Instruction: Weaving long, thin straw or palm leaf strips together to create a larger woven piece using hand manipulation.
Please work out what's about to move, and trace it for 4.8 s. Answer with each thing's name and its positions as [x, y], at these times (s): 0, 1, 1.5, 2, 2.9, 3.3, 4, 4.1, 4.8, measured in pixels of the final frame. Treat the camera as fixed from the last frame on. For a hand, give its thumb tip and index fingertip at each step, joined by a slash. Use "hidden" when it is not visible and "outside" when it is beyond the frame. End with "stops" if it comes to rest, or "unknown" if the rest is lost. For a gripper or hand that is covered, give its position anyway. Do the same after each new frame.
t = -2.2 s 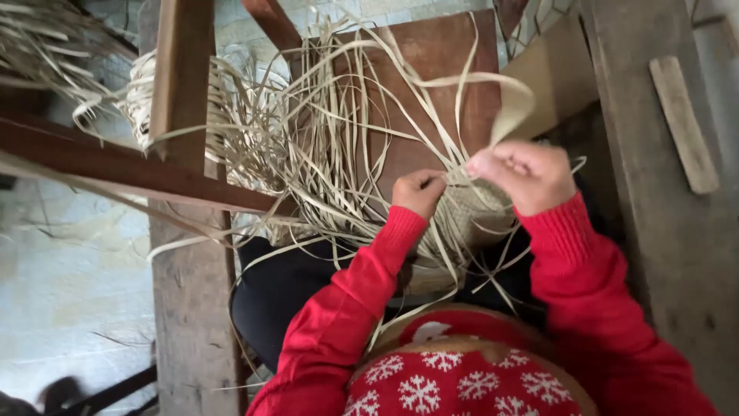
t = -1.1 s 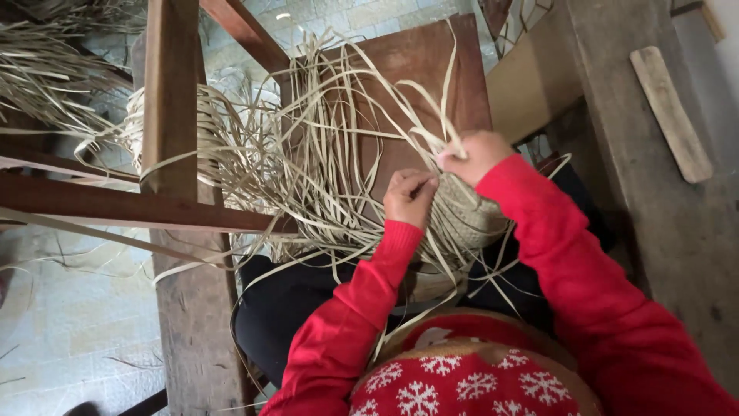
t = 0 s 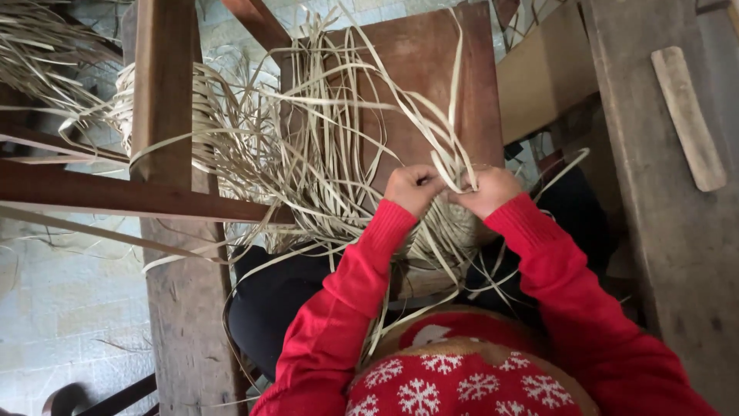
woven straw piece with long loose strips: [453, 226] [452, 222] [452, 223] [470, 220] [464, 217] [445, 222] [461, 220] [460, 215] [450, 208]
left hand: [448, 184]/[445, 180] [443, 175]/[438, 176] [442, 176]/[435, 179] [461, 188]/[453, 183] [458, 187]/[450, 180] [450, 185]/[443, 183] [465, 185]/[451, 181] [456, 185]/[444, 185] [371, 98]/[376, 110]
right hand: [446, 200]/[463, 197] [454, 191]/[474, 191] [453, 193]/[470, 184] [440, 171]/[455, 166] [438, 156]/[448, 140] [452, 186]/[453, 181] [413, 168]/[427, 152] [419, 150]/[436, 121] [481, 219]/[475, 217]

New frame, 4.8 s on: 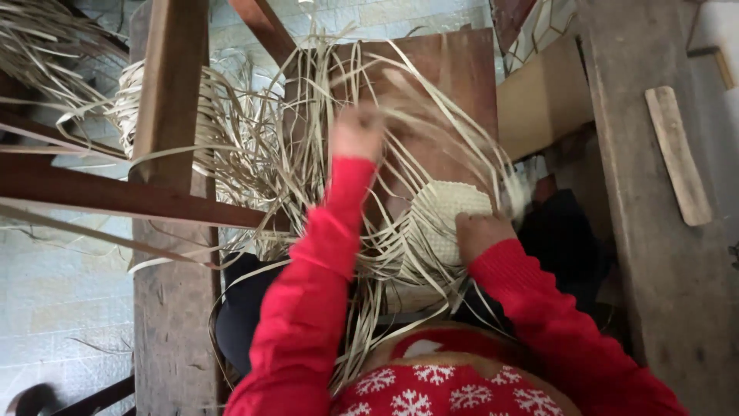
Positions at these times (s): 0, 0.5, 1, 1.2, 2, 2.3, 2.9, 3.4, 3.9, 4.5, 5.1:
left hand: [375, 110]/[379, 122] [362, 148]/[358, 149] [401, 213]/[401, 213] [375, 222]/[370, 219] [436, 143]/[438, 137] [437, 189]/[427, 189] [428, 181]/[422, 180] [432, 187]/[435, 181] [423, 177]/[425, 176] [431, 190]/[423, 181] [434, 191]/[427, 195]
right hand: [474, 235]/[469, 232] [489, 179]/[504, 184] [454, 182]/[455, 175] [453, 182]/[453, 174] [441, 190]/[445, 180] [437, 196]/[439, 183] [437, 189]/[439, 181] [447, 185]/[445, 174] [446, 183]/[452, 182] [453, 176]/[456, 177] [448, 189]/[444, 188]

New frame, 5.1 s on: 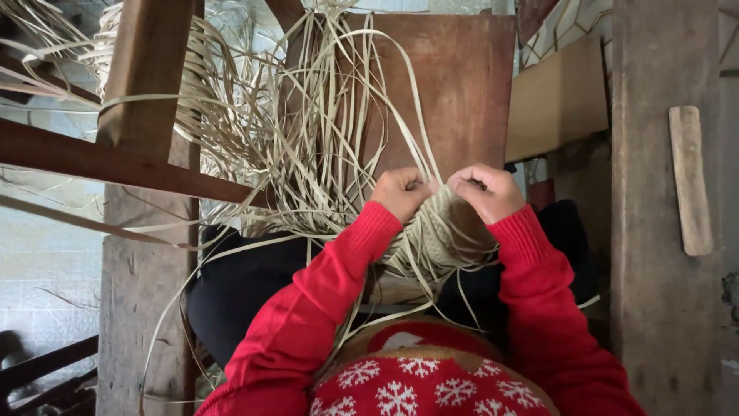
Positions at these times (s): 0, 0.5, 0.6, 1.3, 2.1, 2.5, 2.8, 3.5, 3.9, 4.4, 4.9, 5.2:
woven straw piece with long loose strips: [443, 231] [440, 226] [437, 227] [441, 233] [445, 224] [443, 229] [443, 230] [439, 227] [435, 231] [445, 230] [430, 242] [435, 245]
left hand: [437, 188]/[429, 191] [431, 189]/[418, 195] [437, 189]/[428, 190] [440, 195]/[437, 183] [328, 89]/[326, 87] [418, 195]/[414, 193] [416, 193]/[416, 187] [425, 197]/[423, 185] [427, 191]/[429, 184] [432, 202]/[432, 192] [435, 202]/[433, 194] [437, 200]/[437, 194]
right hand: [452, 188]/[448, 186] [456, 199]/[468, 182] [446, 202]/[461, 184] [435, 169]/[429, 172] [445, 189]/[445, 184] [437, 187]/[438, 177] [429, 190]/[435, 184] [432, 182]/[440, 171] [431, 189]/[439, 187] [456, 208]/[453, 188] [446, 206]/[430, 205] [454, 201]/[432, 203]

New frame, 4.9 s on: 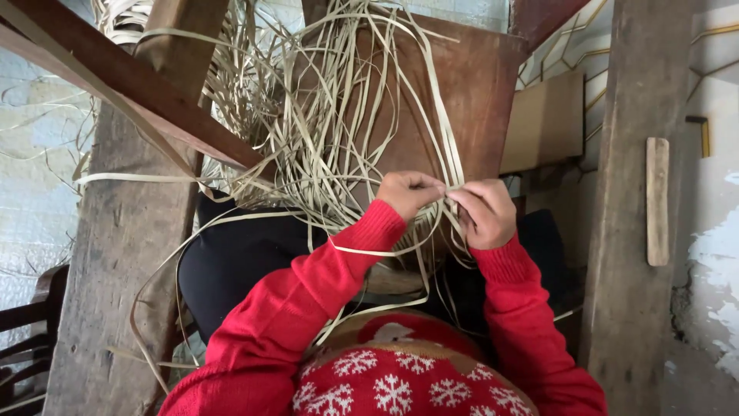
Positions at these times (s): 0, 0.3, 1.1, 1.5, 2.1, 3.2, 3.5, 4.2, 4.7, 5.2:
left hand: [447, 194]/[444, 187] [446, 194]/[446, 188] [444, 184]/[448, 181] [450, 189]/[449, 182] [448, 198]/[451, 187] [449, 188]/[451, 179] [449, 196]/[452, 189] [448, 169]/[453, 163] outside [428, 183]/[437, 173]
right hand: [461, 198]/[446, 194] [468, 194]/[448, 193] [457, 205]/[462, 205] [468, 192]/[459, 184] [461, 172]/[453, 173] [455, 201]/[457, 200] [457, 177]/[458, 170] [444, 179]/[455, 167] [437, 216]/[446, 167] [449, 189]/[456, 178]

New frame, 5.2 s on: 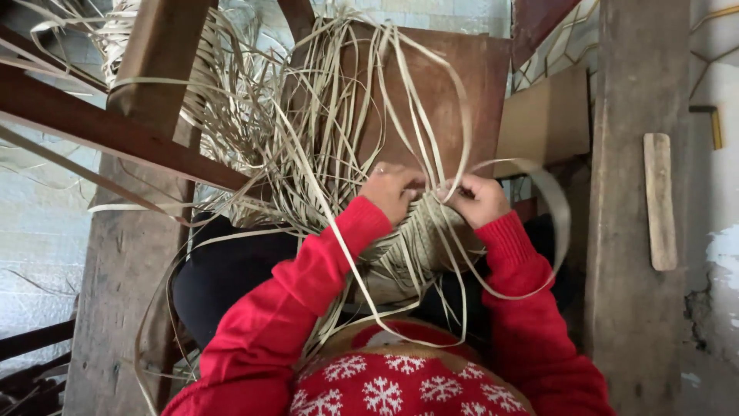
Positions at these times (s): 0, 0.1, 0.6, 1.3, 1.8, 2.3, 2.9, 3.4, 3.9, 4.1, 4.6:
left hand: [415, 193]/[423, 183] [416, 197]/[428, 182] [419, 205]/[419, 201] [450, 189]/[440, 184] [452, 164]/[444, 160] [431, 182]/[422, 179] [445, 201]/[434, 204] [295, 110]/[307, 110] [433, 191]/[422, 189] [432, 189]/[427, 184] [441, 200]/[433, 193]
right hand: [435, 198]/[443, 187] [434, 196]/[441, 189] [425, 214]/[433, 201] [435, 204]/[440, 195] [428, 199]/[438, 195] [440, 197]/[443, 186] [452, 189]/[448, 183] [457, 178]/[455, 177] [437, 183]/[434, 185] [441, 183]/[439, 179] [445, 186]/[442, 188]

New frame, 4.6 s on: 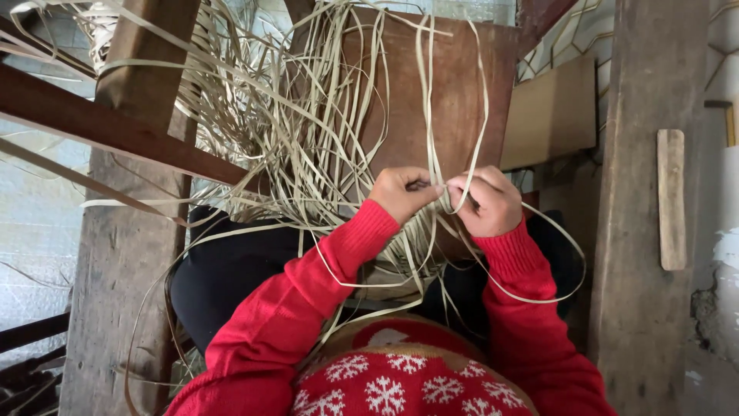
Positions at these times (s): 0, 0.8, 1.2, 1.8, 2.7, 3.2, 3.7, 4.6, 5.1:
left hand: [448, 197]/[440, 190] [448, 197]/[441, 188] [447, 195]/[438, 190] [439, 203]/[433, 199] [446, 204]/[432, 200] [444, 196]/[433, 195] [439, 192]/[439, 183] [434, 193]/[422, 192] [439, 188]/[432, 190]
right hand: [452, 183]/[450, 184] [454, 187]/[455, 184] [451, 193]/[447, 194] [450, 199]/[447, 203] [454, 199]/[454, 194] [448, 194]/[447, 192] [446, 209]/[445, 208] [441, 199]/[435, 202] [448, 177]/[446, 180]

